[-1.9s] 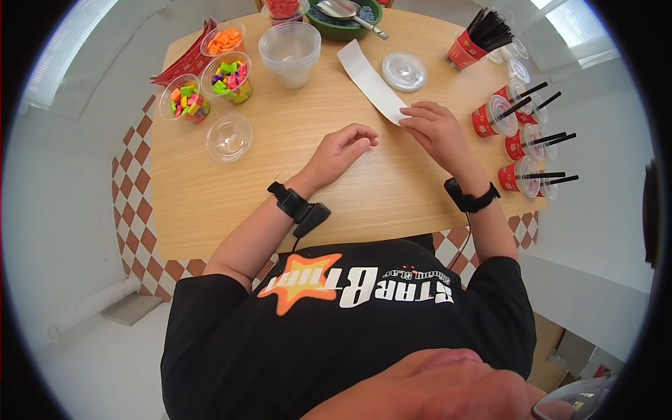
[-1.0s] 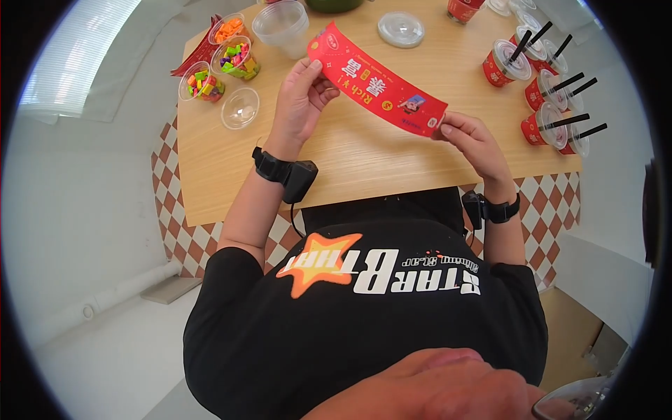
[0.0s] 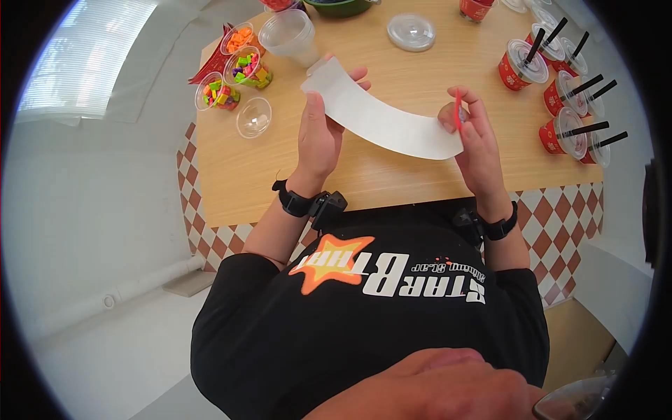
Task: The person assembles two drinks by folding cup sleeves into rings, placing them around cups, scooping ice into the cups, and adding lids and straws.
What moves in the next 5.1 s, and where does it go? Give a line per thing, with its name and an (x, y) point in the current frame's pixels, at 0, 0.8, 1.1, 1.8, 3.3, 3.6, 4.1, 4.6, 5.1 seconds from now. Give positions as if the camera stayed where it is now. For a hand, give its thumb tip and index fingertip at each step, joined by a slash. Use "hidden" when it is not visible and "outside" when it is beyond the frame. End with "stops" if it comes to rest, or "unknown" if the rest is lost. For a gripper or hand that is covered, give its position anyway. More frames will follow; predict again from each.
red paper cup sleeve: (386, 126) (392, 133) (389, 140) (396, 136) (390, 128) (389, 128) (387, 151) (389, 154) (394, 155)
left hand: (310, 87)/(336, 61) (387, 162)/(398, 118) (391, 172)/(400, 133) (412, 179)/(405, 125) (403, 163)/(390, 119) (405, 159)/(395, 120) (381, 126)/(389, 110) (385, 125)/(384, 122) (389, 125)/(389, 122)
right hand: (461, 124)/(447, 91) (413, 166)/(421, 121) (410, 175)/(421, 136) (413, 149)/(424, 130) (405, 157)/(411, 117) (399, 155)/(409, 116) (401, 127)/(402, 121) (402, 133)/(403, 129) (403, 131)/(411, 128)

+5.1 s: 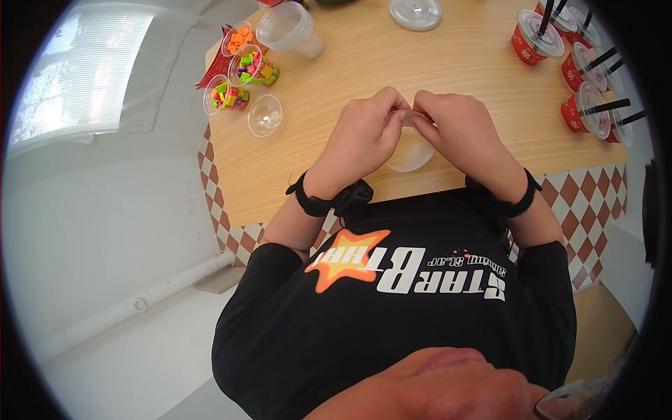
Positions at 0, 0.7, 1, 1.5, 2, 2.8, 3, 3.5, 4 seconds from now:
red paper cup sleeve: (410, 145) (403, 143) (394, 139) (373, 108) (372, 103) (356, 104) (351, 104) stops
clear plastic cup: hidden hidden hidden (267, 36) (246, 16) (358, 96) stops
left hand: (401, 113)/(401, 110) (393, 114)/(394, 110) (382, 112)/(382, 109) (361, 93)/(367, 80) (356, 87)/(373, 78) (328, 84)/(357, 72) stops
right hand: (417, 118)/(426, 114) (414, 117)/(422, 117) (400, 113)/(410, 111) (290, 39)/(276, 27) (268, 24)/(265, 19) (361, 90)/(348, 69) outside outside outside

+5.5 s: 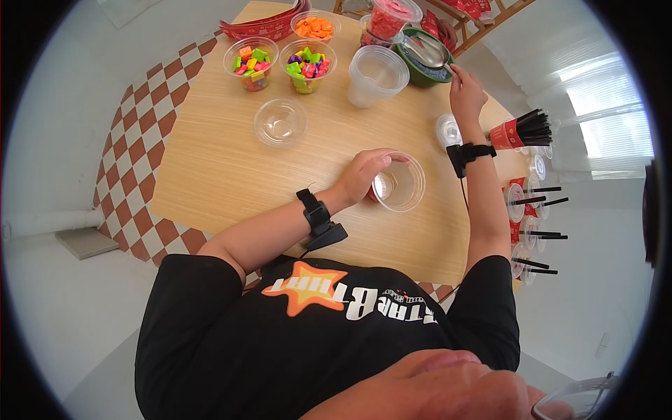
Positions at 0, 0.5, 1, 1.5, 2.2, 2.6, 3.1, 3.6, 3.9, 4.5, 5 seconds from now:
red paper cup sleeve: (382, 184) (381, 185) (382, 187) (381, 186) (382, 187) (382, 188) (382, 189) (373, 194) (371, 194) (374, 182) (373, 186)
metal ice scoop: (427, 52) (426, 52) (455, 120) (462, 94) (438, 64) stops
clear flat plastic lid: hidden hidden hidden hidden (449, 133) (451, 130) (466, 135) (397, 181) stops
scoopful of ice cubes: hidden hidden (434, 106) (382, 186) (384, 186) (385, 186) (384, 187) hidden hidden hidden hidden
left hand: (387, 159)/(407, 161) (387, 160)/(407, 161) (386, 161)/(406, 162) (386, 160)/(406, 162) (388, 161)/(406, 165) (388, 161)/(407, 164) (386, 158)/(407, 164) (382, 146)/(405, 162) (382, 152)/(402, 162) stops
right hand: (454, 74)/(451, 67) (451, 75)/(449, 68) (491, 150)/(486, 137) (493, 129)/(489, 117) (464, 115)/(468, 107) (448, 147)/(450, 146) (473, 153)/(477, 150) (413, 176)/(418, 153) (379, 206)/(407, 153) (501, 130)/(517, 113) (564, 122)/(566, 122)

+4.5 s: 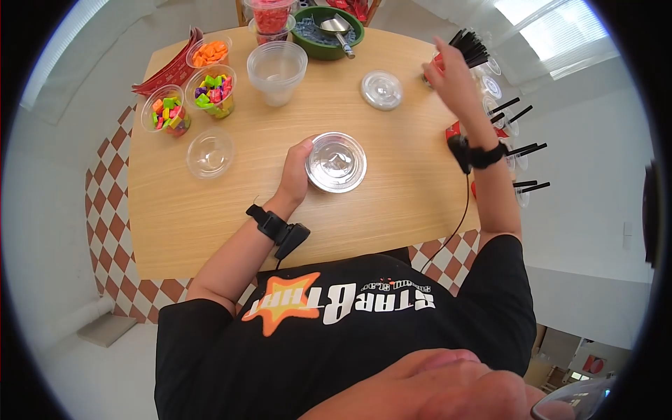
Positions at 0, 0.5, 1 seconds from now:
black straw: hidden (479, 38) (358, 147)
right hand: (423, 66)/(434, 42) (490, 30)/(494, 30) (376, 135)/(377, 117)

